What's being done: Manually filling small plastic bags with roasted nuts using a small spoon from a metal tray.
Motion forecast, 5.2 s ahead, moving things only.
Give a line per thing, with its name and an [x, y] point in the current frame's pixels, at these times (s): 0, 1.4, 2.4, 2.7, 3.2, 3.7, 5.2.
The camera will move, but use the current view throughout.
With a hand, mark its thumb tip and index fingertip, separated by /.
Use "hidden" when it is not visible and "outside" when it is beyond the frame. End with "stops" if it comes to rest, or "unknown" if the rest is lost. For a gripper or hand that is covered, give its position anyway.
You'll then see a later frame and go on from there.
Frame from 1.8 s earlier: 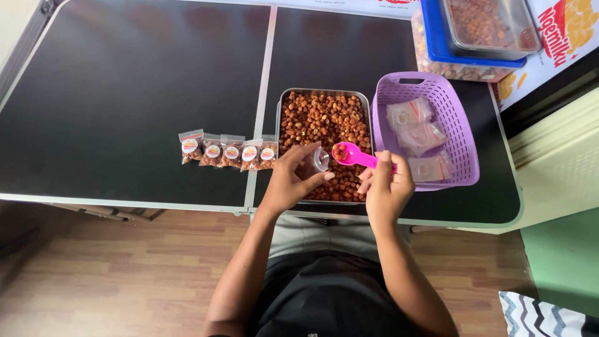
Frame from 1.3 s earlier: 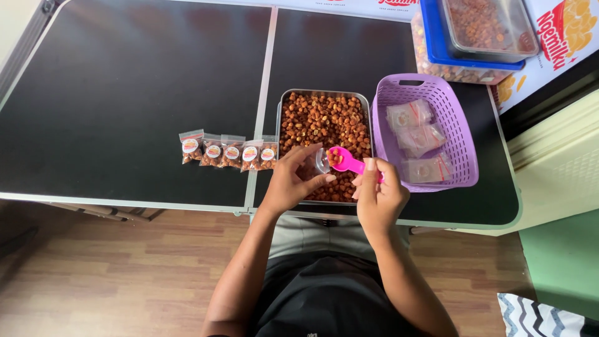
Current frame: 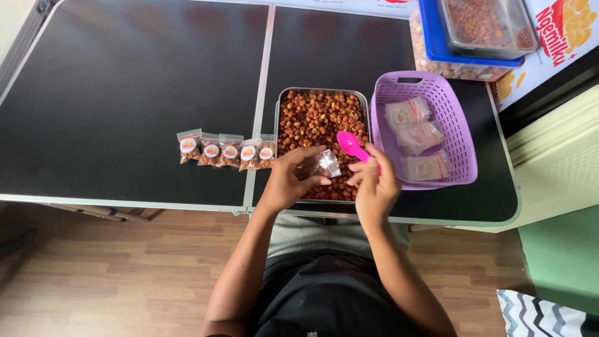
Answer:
pink plastic spoon: [358, 151] [347, 143] [356, 138] [357, 142] [356, 144] [355, 143] [351, 147]
small clear zip bag: [320, 166] [328, 165] [300, 153] [295, 155] [301, 160] stops
left hand: [330, 182]/[324, 146] [332, 185]/[328, 151] [301, 159]/[311, 142] [283, 153]/[312, 148] [285, 158]/[315, 160] [301, 154]/[312, 147] [324, 163]/[309, 157]
right hand: [375, 161]/[369, 148] [336, 166]/[337, 165] [345, 162]/[344, 155] [347, 163]/[346, 156] [351, 161]/[350, 155] [351, 161]/[350, 155] [348, 165]/[348, 155]

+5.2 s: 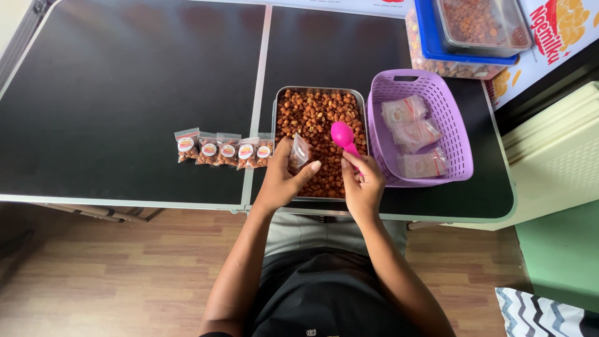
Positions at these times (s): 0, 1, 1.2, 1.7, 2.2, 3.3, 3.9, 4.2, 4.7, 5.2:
pink plastic spoon: [348, 145] [347, 146] [347, 146] [343, 150] [341, 151] [338, 160] [337, 160] [339, 162] [349, 171] [341, 170]
small clear zip bag: [299, 154] [310, 162] [305, 162] [313, 163] [311, 164] [302, 165] [297, 168] [299, 157] [305, 158] [300, 153]
left hand: [321, 161]/[306, 155] [326, 168]/[321, 158] [325, 169]/[319, 153] [333, 190]/[321, 149] [327, 173]/[325, 142] [323, 178]/[310, 157] [323, 175]/[312, 165] [323, 172]/[304, 137] [321, 170]/[313, 141] [315, 165]/[301, 138]

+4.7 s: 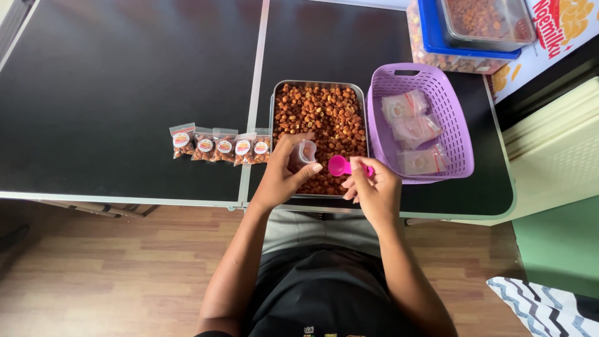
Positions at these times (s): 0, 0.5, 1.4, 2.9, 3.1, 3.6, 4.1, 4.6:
pink plastic spoon: [348, 168] [340, 167] [335, 163] [342, 157] [340, 159] [329, 157] [351, 147] [340, 154]
left hand: [320, 167]/[312, 137] [314, 162]/[300, 133] [315, 162]/[298, 133] [325, 172]/[312, 138] stops
right hand: [353, 164]/[350, 160] [344, 164]/[345, 157] [340, 162]/[340, 154] [347, 168]/[350, 154] [344, 170]/[346, 154] [333, 173]/[328, 163] [357, 159]/[357, 147] [343, 160]/[342, 150]

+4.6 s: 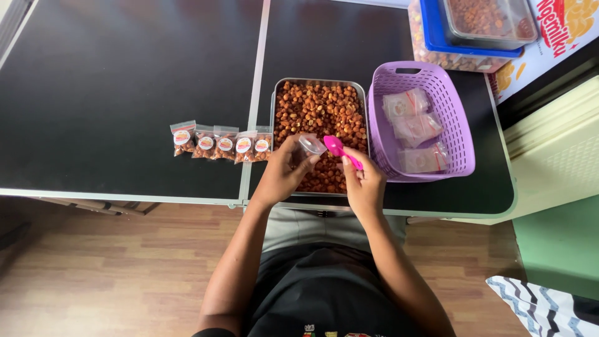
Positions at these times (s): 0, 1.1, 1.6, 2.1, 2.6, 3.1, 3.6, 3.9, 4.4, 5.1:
pink plastic spoon: [341, 152] [340, 153] [338, 152] [341, 153] [351, 164] [335, 164] [334, 166] [333, 165] [330, 164] [353, 148]
small clear zip bag: [309, 148] [308, 149] [309, 152] [299, 152] [299, 149] [299, 148] [297, 150] [298, 150] [296, 149] [303, 151]
left hand: [318, 158]/[315, 139] [319, 163]/[311, 133] [318, 167]/[312, 137] [321, 168]/[304, 126] [313, 155]/[312, 139] [317, 162]/[303, 134] [315, 160]/[307, 141] [315, 160]/[307, 142] [313, 157]/[303, 139] [321, 165]/[307, 142]
right hand: [344, 158]/[343, 147] [344, 159]/[342, 150] [344, 159]/[342, 150] [343, 159]/[342, 151] [359, 159]/[356, 156] [341, 160]/[337, 159] [343, 161]/[339, 157] [341, 159]/[336, 155] [339, 157]/[333, 155] [373, 144]/[367, 139]

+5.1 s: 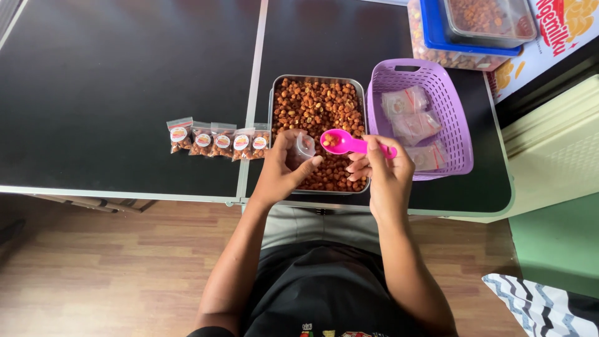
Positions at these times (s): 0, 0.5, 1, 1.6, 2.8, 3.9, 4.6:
pink plastic spoon: [353, 145] [340, 149] [350, 142] [350, 158] [333, 167] [354, 147] [335, 150]
left hand: [320, 162]/[306, 139] [323, 165]/[309, 141] [318, 158]/[310, 136] [313, 157]/[307, 133] [317, 157]/[307, 127] [319, 165]/[312, 139] [321, 168]/[314, 140]
right hand: [373, 141]/[367, 137] [348, 154]/[344, 145] [362, 151]/[357, 141] [354, 158]/[351, 152] [337, 165]/[334, 161] [374, 142]/[368, 139] [345, 157]/[338, 149]

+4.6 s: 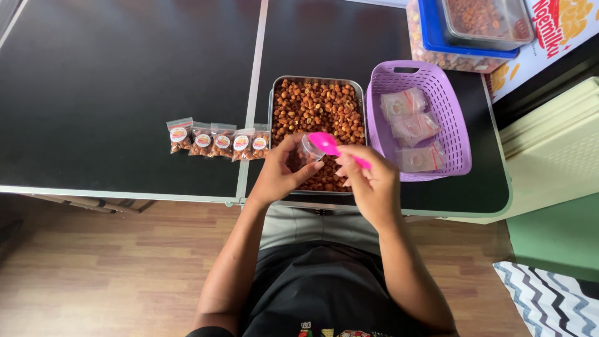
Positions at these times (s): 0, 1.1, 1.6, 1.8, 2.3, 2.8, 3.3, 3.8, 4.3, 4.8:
pink plastic spoon: [335, 150] [335, 161] [339, 154] [335, 153] [344, 148] [356, 145] [352, 146] [344, 150] [341, 150] [331, 152]
left hand: [321, 168]/[315, 140] [318, 160]/[312, 135] [316, 159]/[311, 135] [318, 159]/[312, 134] [312, 156]/[309, 134] [310, 154]/[314, 135] [320, 167]/[313, 134] [320, 165]/[318, 138] [326, 171]/[321, 137] [322, 165]/[319, 135]
right hand: [346, 156]/[339, 148] [340, 162]/[335, 159] [349, 149]/[343, 147] [345, 148]/[339, 146] [360, 144]/[355, 142] [378, 142]/[371, 139] [373, 145]/[366, 140] [355, 153]/[350, 146] [351, 155]/[345, 147] [339, 162]/[332, 153]

